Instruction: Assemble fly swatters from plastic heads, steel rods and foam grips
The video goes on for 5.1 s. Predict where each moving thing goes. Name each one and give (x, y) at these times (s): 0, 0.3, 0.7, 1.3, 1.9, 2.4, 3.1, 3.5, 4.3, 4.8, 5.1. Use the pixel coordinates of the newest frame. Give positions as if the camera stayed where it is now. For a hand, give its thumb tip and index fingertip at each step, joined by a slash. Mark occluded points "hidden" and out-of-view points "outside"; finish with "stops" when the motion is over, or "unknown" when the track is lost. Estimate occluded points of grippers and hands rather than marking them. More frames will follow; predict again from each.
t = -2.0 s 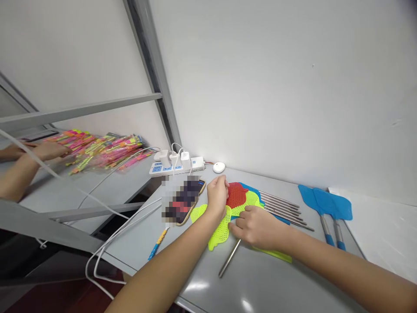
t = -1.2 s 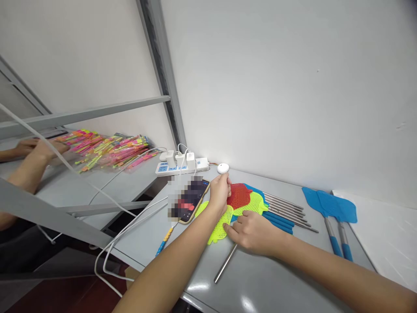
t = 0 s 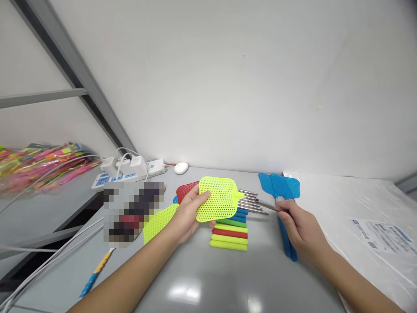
neon yellow swatter head: (218, 198) (217, 201) (223, 207) (229, 220) (221, 265) stops
telescopic steel rod: (270, 207) (268, 254) (244, 288) (252, 275) (259, 221) (266, 211) (264, 218) (262, 227) (255, 232) (249, 240) (246, 241)
neon yellow foam grip: (229, 246) (229, 246) (229, 246) (240, 237) (238, 225) (234, 214) (231, 220) (235, 229) (222, 226) (223, 234) (220, 237)
left hand: (212, 192)/(214, 186) (214, 197)/(216, 185) (221, 205)/(225, 199) (226, 219)/(230, 216) (236, 223)/(228, 236) (228, 216)/(226, 225) (229, 219)/(225, 227) (239, 229)/(236, 235) (198, 190)/(222, 197) (193, 192)/(227, 204) (192, 194)/(225, 207)
right hand: (280, 212)/(276, 213) (264, 235)/(267, 236) (245, 262)/(244, 256) (254, 245)/(252, 238) (266, 224)/(264, 223) (275, 215)/(274, 211) (275, 219)/(275, 214) (264, 231)/(265, 224) (263, 235)/(263, 237) (254, 244)/(254, 243) (248, 244)/(247, 244)

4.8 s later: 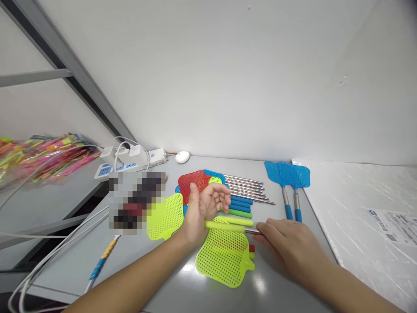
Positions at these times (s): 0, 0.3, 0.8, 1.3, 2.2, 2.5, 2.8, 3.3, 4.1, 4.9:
neon yellow swatter head: (223, 256) (223, 256) (223, 256) (223, 239) (232, 267) (229, 248) (239, 224) (254, 206) (291, 181) (297, 182)
telescopic steel rod: (253, 231) (250, 233) (234, 181) (228, 176) (211, 169) (218, 171) (222, 176) (230, 183) (247, 200) (247, 200)
neon yellow foam grip: (225, 226) (221, 230) (214, 194) (210, 192) (199, 191) (202, 192) (205, 195) (208, 201) (229, 208) (227, 210)
left hand: (191, 182)/(229, 195) (190, 184)/(227, 198) (221, 195)/(214, 201) (218, 191)/(213, 198) (204, 189)/(204, 197) (209, 191)/(207, 199) (212, 194)/(209, 202) (215, 200)/(213, 207) (233, 211)/(229, 218) (232, 213)/(228, 218)
right hand: (258, 235)/(258, 234) (251, 236)/(251, 235) (250, 213)/(257, 187) (229, 265)/(220, 243) (245, 269)/(245, 270) (241, 255)/(238, 255) (244, 232)/(248, 231) (255, 211)/(251, 204) (282, 184)/(275, 188) (280, 188)/(271, 202)

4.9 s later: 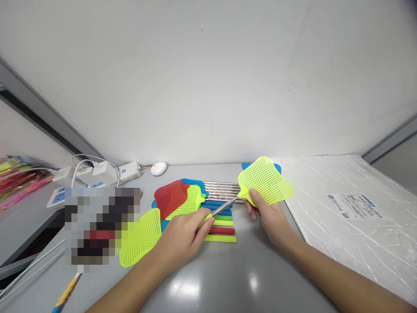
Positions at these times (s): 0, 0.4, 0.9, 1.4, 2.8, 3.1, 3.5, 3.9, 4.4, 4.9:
neon yellow swatter head: (265, 182) (268, 184) (268, 191) (282, 216) (313, 179) (300, 171) (289, 177) (295, 190) (327, 218) (335, 183)
telescopic steel rod: (225, 206) (226, 211) (224, 208) (228, 225) (240, 205) (235, 198) (234, 204) (238, 212) (251, 222) (251, 197)
neon yellow foam grip: (206, 219) (211, 223) hidden hidden hidden hidden hidden hidden (170, 231) hidden
left hand: (211, 221)/(208, 227) (215, 225)/(211, 234) (208, 219)/(210, 211) (216, 234)/(220, 231) (211, 223)/(205, 229) (205, 219)/(200, 226) (208, 222)/(211, 217) (213, 228)/(214, 228) (220, 228)/(212, 233) (205, 209)/(190, 215)
right hand: (252, 190)/(246, 204) (250, 197)/(246, 212) (249, 199)/(245, 216) (236, 218)/(240, 240) (265, 186)/(279, 205) (284, 180)/(281, 199) (266, 187)/(267, 210) (245, 205)/(249, 220) (238, 215)/(254, 235) (267, 185)/(280, 206)

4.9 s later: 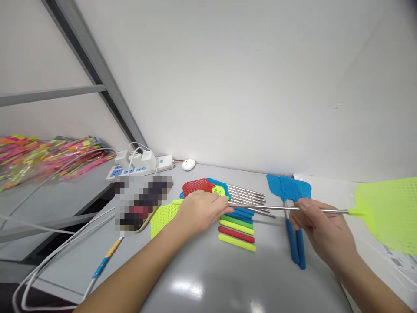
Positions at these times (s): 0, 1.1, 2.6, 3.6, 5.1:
neon yellow swatter head: (394, 214) outside outside hidden hidden
telescopic steel rod: (280, 208) (318, 239) (320, 213) (308, 215) (311, 237)
neon yellow foam grip: hidden (196, 221) (173, 208) (155, 197) (172, 190)
left hand: (231, 208)/(216, 211) (250, 233)/(231, 236) (232, 218)/(215, 219) (227, 208)/(212, 214) (223, 205)/(217, 211)
right hand: (301, 199)/(313, 226) (260, 221)/(275, 245) (287, 197)/(296, 225) (297, 202)/(305, 232) (279, 215)/(291, 246)

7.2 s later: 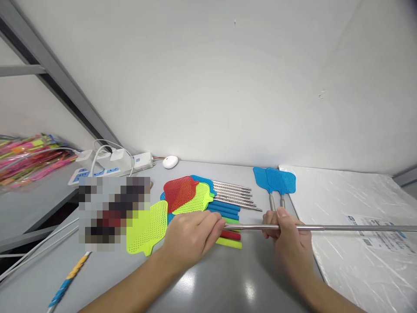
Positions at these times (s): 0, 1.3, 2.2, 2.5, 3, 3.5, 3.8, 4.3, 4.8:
neon yellow swatter head: hidden (403, 190) (407, 187) outside (411, 234) (380, 202) (382, 196) (375, 204) (354, 229)
telescopic steel rod: (313, 228) (287, 197) (289, 199) (294, 214) (283, 218) (255, 201) (258, 197) (260, 203) (256, 221)
left hand: (219, 221)/(218, 225) (177, 185)/(165, 201) (181, 189)/(173, 205) (201, 205)/(194, 220) (195, 197)/(186, 211) (183, 189)/(174, 203) (182, 188)/(172, 202) (189, 193)/(180, 207) (209, 209)/(199, 223)
right hand: (278, 209)/(277, 238) (308, 182)/(309, 209) (314, 184)/(315, 210) (295, 195)/(294, 224) (272, 205)/(269, 231) (332, 185)/(301, 190) (345, 178)/(313, 183) (334, 187)/(305, 187) (300, 204)/(271, 205)

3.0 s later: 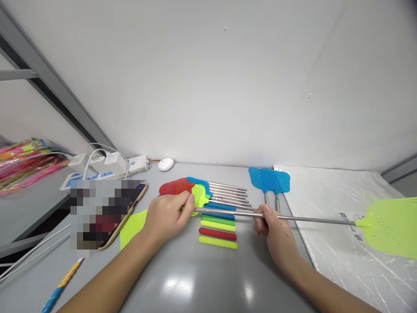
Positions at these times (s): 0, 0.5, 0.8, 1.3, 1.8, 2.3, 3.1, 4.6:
neon yellow swatter head: (393, 227) (364, 198) (366, 192) (361, 200) (343, 225) (329, 232) (312, 212) (308, 201)
telescopic steel rod: (277, 217) (250, 201) (252, 197) (254, 203) (251, 220) (251, 228) (260, 224) (255, 218)
neon yellow foam grip: (194, 210) hidden hidden hidden hidden hidden (223, 235) (230, 226)
left hand: (190, 199)/(182, 213) (178, 191)/(170, 205) (177, 190)/(167, 205) (185, 195)/(176, 210) (204, 210)/(195, 225) (222, 222)/(214, 232) (204, 227)/(218, 238) (225, 230)/(226, 240)
right hand: (266, 204)/(264, 230) (323, 183)/(293, 189) (333, 176)/(305, 182) (325, 185)/(297, 186) (293, 203)/(265, 204) (277, 210)/(250, 216) (275, 199)/(253, 200) (277, 199)/(254, 211)

